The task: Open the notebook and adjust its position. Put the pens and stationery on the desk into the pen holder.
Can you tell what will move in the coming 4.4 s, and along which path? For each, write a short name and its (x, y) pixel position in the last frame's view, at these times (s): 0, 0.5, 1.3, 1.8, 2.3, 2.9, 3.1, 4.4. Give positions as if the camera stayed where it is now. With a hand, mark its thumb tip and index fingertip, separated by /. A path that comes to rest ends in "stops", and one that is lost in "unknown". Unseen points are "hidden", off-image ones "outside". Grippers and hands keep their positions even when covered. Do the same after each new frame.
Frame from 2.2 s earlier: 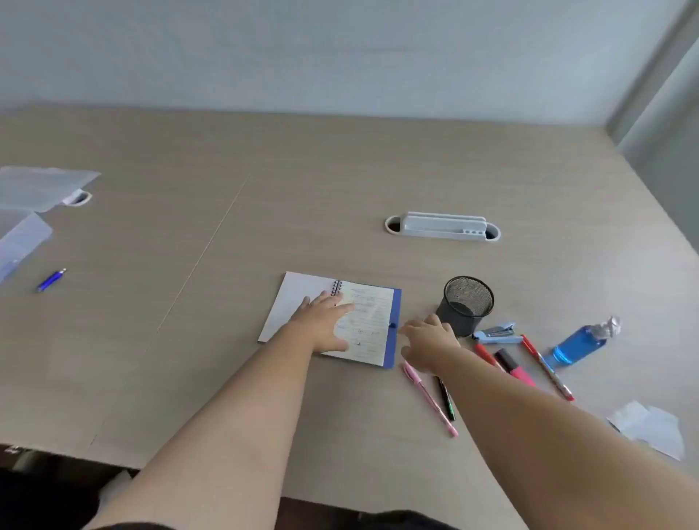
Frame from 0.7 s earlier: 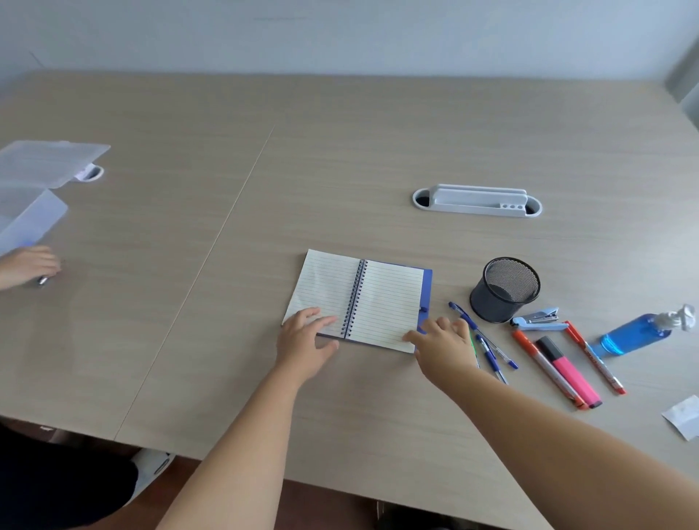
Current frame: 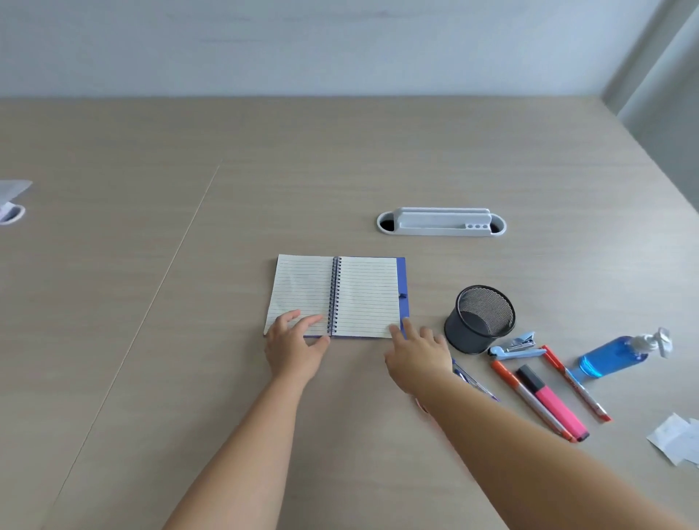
blue spiral notebook: (335, 296) (348, 269) stops
pink pen: (428, 419) (428, 419) (428, 419) (442, 416) (470, 295) stops
green-capped marker: (457, 412) (457, 412) (461, 412) (538, 307) (506, 314) (476, 291) stops
blue ballpoint pen: (476, 404) (476, 404) (476, 404) (476, 404) (476, 404) (488, 424) (485, 424) (480, 284)
orange marker: (533, 400) (533, 400) (533, 400) (533, 400) (533, 400) (515, 383) (525, 379) (524, 298)
left hand: (326, 336)/(321, 318) (342, 302)/(335, 286) (423, 417)/(430, 394) (421, 405)/(421, 399) (463, 284)/(462, 276) (490, 398)/(467, 393) (497, 404)/(457, 382) (450, 318)/(431, 297)
right hand: (393, 347)/(394, 324) (402, 306)/(407, 300) (461, 414)/(455, 394) (517, 319)/(526, 311) (514, 313)/(513, 294) (528, 389)/(513, 378) (530, 396)/(514, 367) (553, 408)/(538, 378)

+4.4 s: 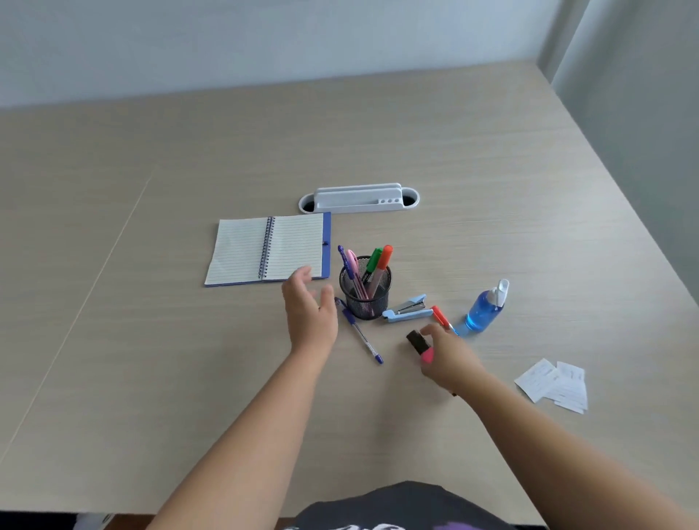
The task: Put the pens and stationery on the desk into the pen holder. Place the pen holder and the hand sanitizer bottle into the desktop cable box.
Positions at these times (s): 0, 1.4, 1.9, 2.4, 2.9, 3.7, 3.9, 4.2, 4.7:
blue ballpoint pen: (359, 331) (355, 271) (336, 192) stops
pink highlighter with black cap: (424, 350) (352, 212) stops
red pen: (443, 321) (441, 345) (354, 201) stops
light blue stapler: (407, 310) (407, 310) (407, 310) (405, 324) (412, 272) (394, 272) (392, 252) (382, 215) (377, 197)
black mesh pen holder: (366, 288) (366, 288) (366, 288) (367, 289) (367, 287) (369, 279) (367, 263) (359, 231) (358, 213)
left hand: (326, 287)/(311, 268) (347, 274)/(342, 246) (336, 288)/(318, 252) (357, 296)/(339, 258) (360, 296)/(342, 268) (361, 287)/(344, 256) (360, 268)/(344, 240) (353, 232)/(339, 211) (348, 212)/(343, 198)
right hand: (429, 360)/(423, 336) (436, 349)/(443, 311) (392, 270)/(403, 244) (410, 334)/(409, 313) (398, 268)/(402, 267) (393, 281)/(401, 248) (391, 260)/(398, 231) (381, 222)/(384, 204) (377, 202)/(377, 193)

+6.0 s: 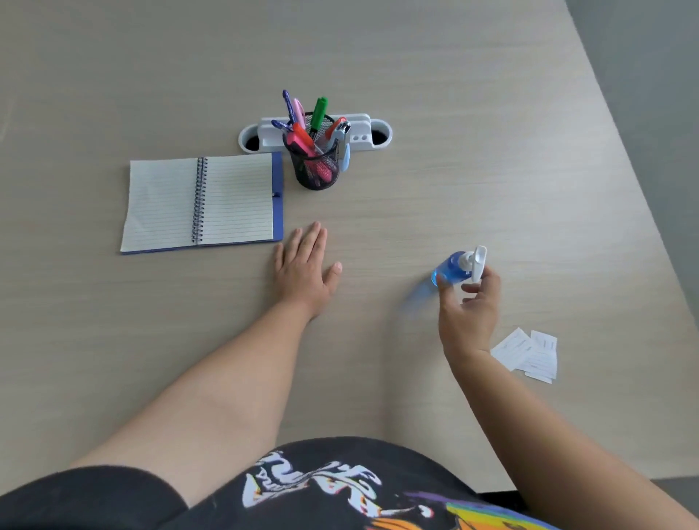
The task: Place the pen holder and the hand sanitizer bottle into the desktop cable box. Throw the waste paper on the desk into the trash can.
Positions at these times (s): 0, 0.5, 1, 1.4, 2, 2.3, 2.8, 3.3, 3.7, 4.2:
blue hand sanitizer bottle: (457, 269) (386, 145) (366, 142) (366, 146) (366, 146) (366, 146) (366, 146) (366, 146) hidden hidden
white paper slips: (540, 356) hidden hidden hidden (546, 360) (551, 359) (557, 373) outside outside (563, 484)
white paper slip: (512, 349) (512, 349) (512, 349) (512, 349) (512, 349) (526, 359) (535, 356) (608, 467) (572, 516) (552, 492)
left hand: (335, 264)/(321, 230) (334, 264)/(319, 228) (335, 264)/(321, 229) (337, 265)/(322, 229) (506, 364)/(501, 316) (517, 381)/(532, 333) (515, 375)/(516, 350) (593, 467)/(595, 477) (570, 520)/(574, 518) (536, 504)/(510, 472)
right hand: (441, 275)/(466, 262) (379, 158)/(390, 139) (360, 156)/(372, 131) (403, 195)/(418, 166) (542, 377)/(564, 340) (538, 373)/(551, 322) (541, 379)/(553, 361) outside outside outside/(560, 521)

